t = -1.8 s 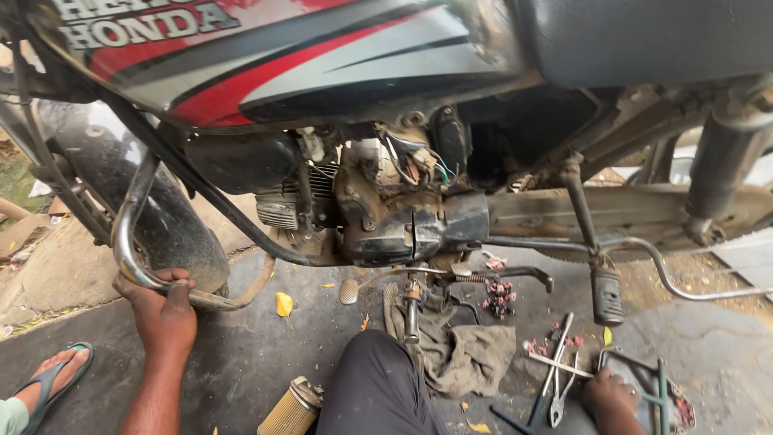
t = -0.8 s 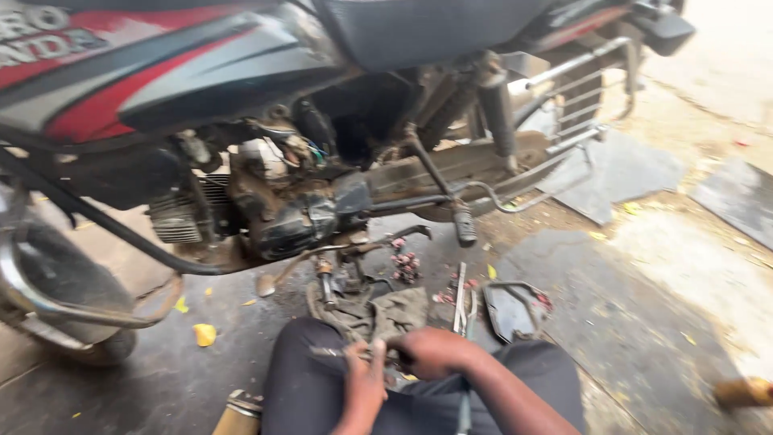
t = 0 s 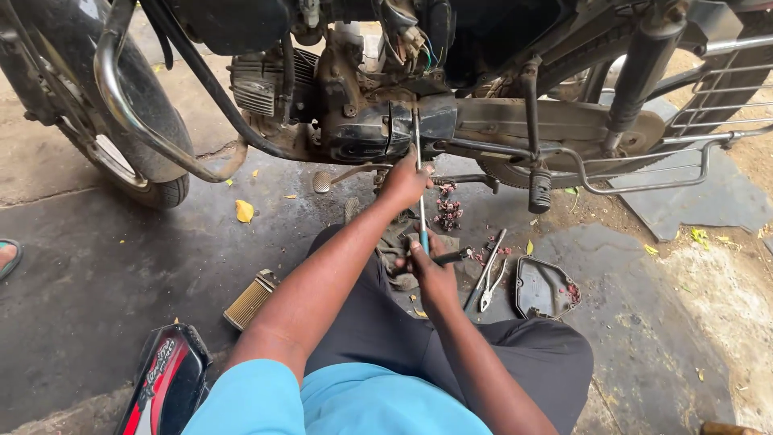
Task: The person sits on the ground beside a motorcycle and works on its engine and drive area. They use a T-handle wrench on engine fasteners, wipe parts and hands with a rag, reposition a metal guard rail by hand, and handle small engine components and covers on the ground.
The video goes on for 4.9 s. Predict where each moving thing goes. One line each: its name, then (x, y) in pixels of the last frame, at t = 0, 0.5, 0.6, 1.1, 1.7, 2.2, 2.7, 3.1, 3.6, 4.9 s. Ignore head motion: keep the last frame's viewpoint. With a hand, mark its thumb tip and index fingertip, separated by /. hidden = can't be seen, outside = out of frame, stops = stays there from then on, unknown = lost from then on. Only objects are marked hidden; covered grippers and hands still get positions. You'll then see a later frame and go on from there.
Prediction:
teal T-handle wrench: (423, 217) (415, 207) (421, 214) (423, 208) (429, 209) (433, 209) (443, 211) (435, 219) (432, 221) (456, 218)
left hand: (428, 170)/(407, 143) (493, 245)/(476, 224) (497, 274)/(478, 251) (367, 222)/(382, 242) (372, 249)/(385, 241) (434, 187)/(436, 195) (432, 179)/(441, 192) (431, 180)/(437, 193) (423, 180)/(429, 193) (435, 201)/(429, 215)
right hand: (414, 244)/(416, 226) (410, 249)/(402, 242) (417, 246)/(409, 235) (423, 250)/(413, 218) (417, 250)/(415, 222) (442, 259)/(434, 249) (434, 265)/(438, 240) (465, 270)/(518, 258) (419, 265)/(453, 227) (475, 261)/(512, 228)

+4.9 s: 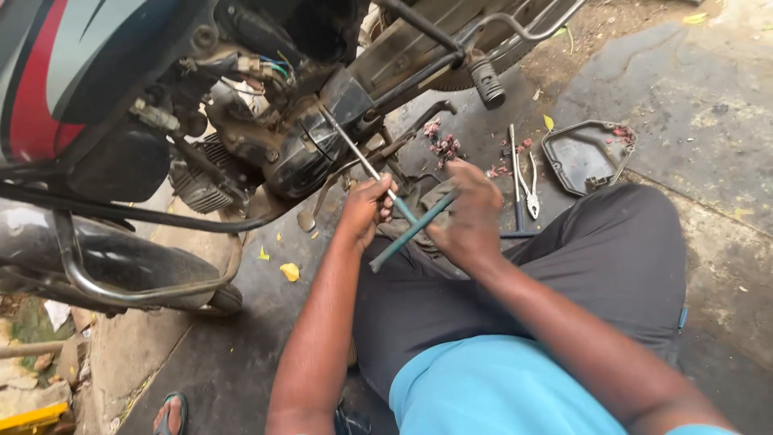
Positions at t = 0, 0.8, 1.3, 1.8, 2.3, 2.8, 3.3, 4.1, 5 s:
teal T-handle wrench: (390, 193) (399, 182) (390, 188) (388, 197) (388, 194) (387, 195) (386, 197) (458, 217) (449, 213)
black metal sprocket cover: (338, 112) (338, 112) (338, 112) (338, 112) (338, 112) (338, 112) (338, 112) (338, 112) (342, 97)
left hand: (386, 175)/(391, 189) (382, 163)/(396, 174) (370, 166)/(386, 175) (368, 167)/(384, 179) (364, 161)/(381, 172) (361, 162)/(380, 173) (359, 165)/(378, 176) (395, 183)/(387, 182) (364, 170)/(359, 162)
right hand: (438, 215)/(443, 169) (416, 270)/(390, 237) (428, 258)/(429, 232) (428, 251)/(452, 209) (411, 270)/(409, 241) (421, 276)/(417, 241) (426, 253)/(444, 203) (472, 239)/(471, 220) (365, 65)/(369, 62)

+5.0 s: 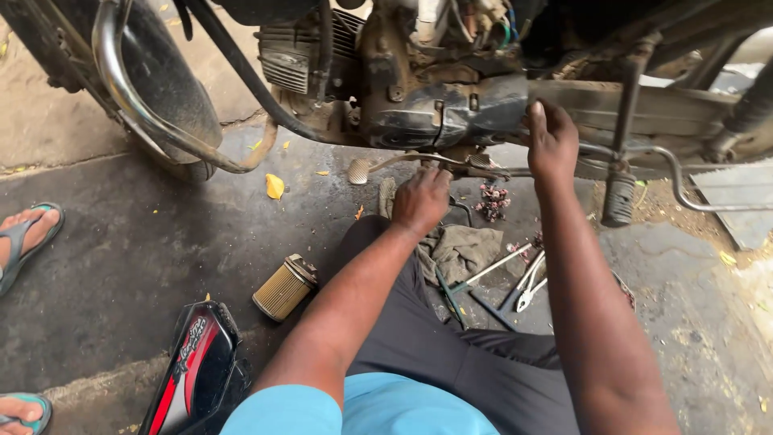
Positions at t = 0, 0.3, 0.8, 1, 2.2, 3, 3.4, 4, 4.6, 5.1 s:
black metal sprocket cover: (486, 109) (482, 112) (490, 118) (489, 118) (497, 123) (496, 125) (499, 127) (537, 234) (667, 327) (638, 430)
left hand: (443, 184)/(444, 173) (442, 187)/(442, 173) (443, 188)/(444, 176) (444, 189)/(445, 177) (437, 187)/(440, 148) (432, 189)/(446, 148) (429, 191)/(441, 147) (431, 196)/(445, 175) (418, 200)/(430, 178) (429, 185)/(437, 172)
right hand: (539, 105)/(537, 103) (516, 93)/(523, 102) (527, 101)/(517, 110) (525, 100)/(515, 111) (541, 104)/(529, 115) (517, 152)/(507, 151) (505, 157)/(499, 155) (559, 267)/(550, 260) (692, 360)/(699, 369) outside

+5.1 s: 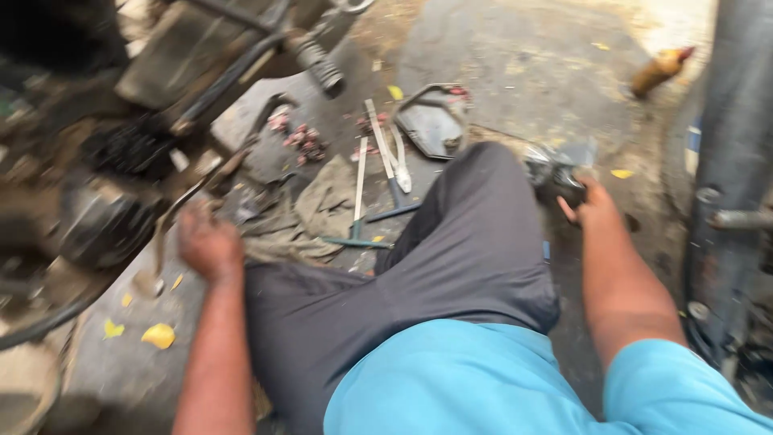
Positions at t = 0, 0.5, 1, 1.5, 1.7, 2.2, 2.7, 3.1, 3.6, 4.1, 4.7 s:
teal T-handle wrench: (359, 208) (359, 208) (348, 209) (341, 199) (314, 180) (341, 170) (297, 152) (317, 155) (317, 204) (337, 202) (269, 195)
black metal sprocket cover: (559, 170) (583, 201) stops
left hand: (212, 217)/(203, 202) (208, 221)/(200, 210) (204, 225)/(196, 215) (210, 223)/(201, 213) (206, 223)/(199, 212) (204, 223)/(195, 213) (204, 226)/(197, 216) (204, 227)/(199, 216) (206, 222)/(197, 212) (209, 222)/(204, 215) (220, 220)/(215, 212)
right hand: (577, 174)/(577, 178) (522, 114)/(541, 104) (355, 265)/(336, 235) (324, 237)/(334, 224) (326, 197)/(339, 198) (397, 166)/(388, 167) (356, 138)/(347, 142) (380, 140)/(361, 143) (367, 201)/(356, 194) (403, 192)/(392, 192) (330, 251)/(328, 238)

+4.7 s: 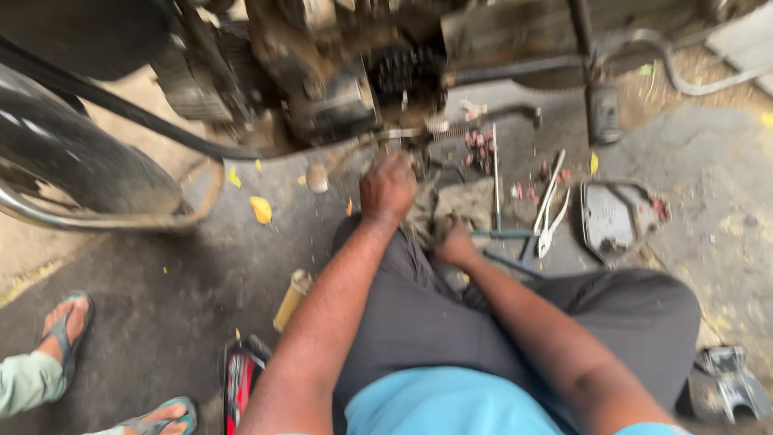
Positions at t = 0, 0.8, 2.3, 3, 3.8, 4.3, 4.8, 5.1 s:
dark blue T-handle wrench: (537, 226) (537, 226) (537, 226) (537, 226) (527, 205) (526, 207) (509, 211) (509, 199)
grey-brown rag: (457, 211) (518, 249) (465, 237) (445, 221) (406, 234) (418, 238) (446, 232) (446, 232)
left hand: (406, 166)/(406, 157) (409, 167)/(400, 145) (469, 161)/(484, 158) (438, 182)/(425, 169) (437, 223)/(424, 209) (446, 221)/(432, 204) (517, 177)/(515, 163) (511, 160)/(512, 160)
right hand: (436, 241)/(440, 229) (569, 207)/(547, 207) (492, 258)/(484, 216) (452, 237)/(447, 219) (501, 242)/(514, 241) (528, 210)/(513, 213) (514, 272)/(505, 253) (515, 240)/(502, 230)

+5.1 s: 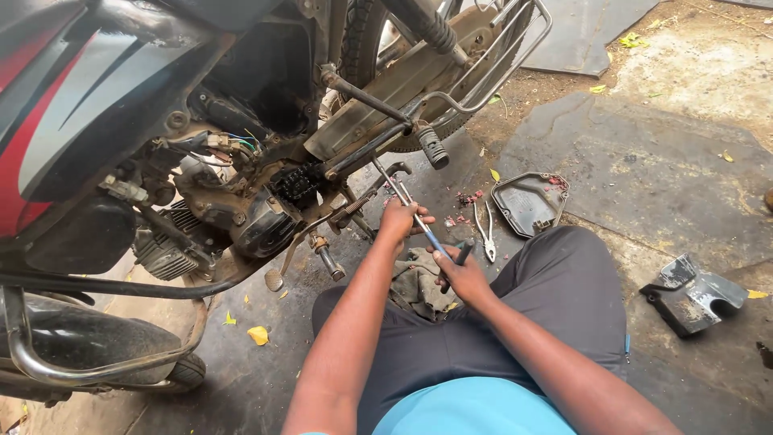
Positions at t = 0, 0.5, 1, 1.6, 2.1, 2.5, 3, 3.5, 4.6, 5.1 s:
dark blue T-handle wrench: (425, 230) (419, 220) (401, 218) (428, 227) (430, 225) (417, 226) (410, 231) (410, 227) (415, 232) (404, 224)
left hand: (414, 204)/(416, 203) (411, 200)/(411, 195) (453, 237)/(452, 245) (440, 219)/(448, 232) (432, 215)/(442, 225) (427, 218)/(434, 227) (420, 212)/(430, 219) (420, 209)/(434, 217) (411, 203)/(426, 212) (404, 200)/(416, 213)
right hand: (435, 255)/(428, 253) (442, 232)/(422, 237) (439, 250)/(441, 245) (470, 240)/(484, 202) (476, 249)/(490, 224) (468, 256)/(472, 236) (465, 253)/(464, 227) (472, 255)/(472, 229) (445, 296)/(436, 268) (447, 232)/(451, 218)

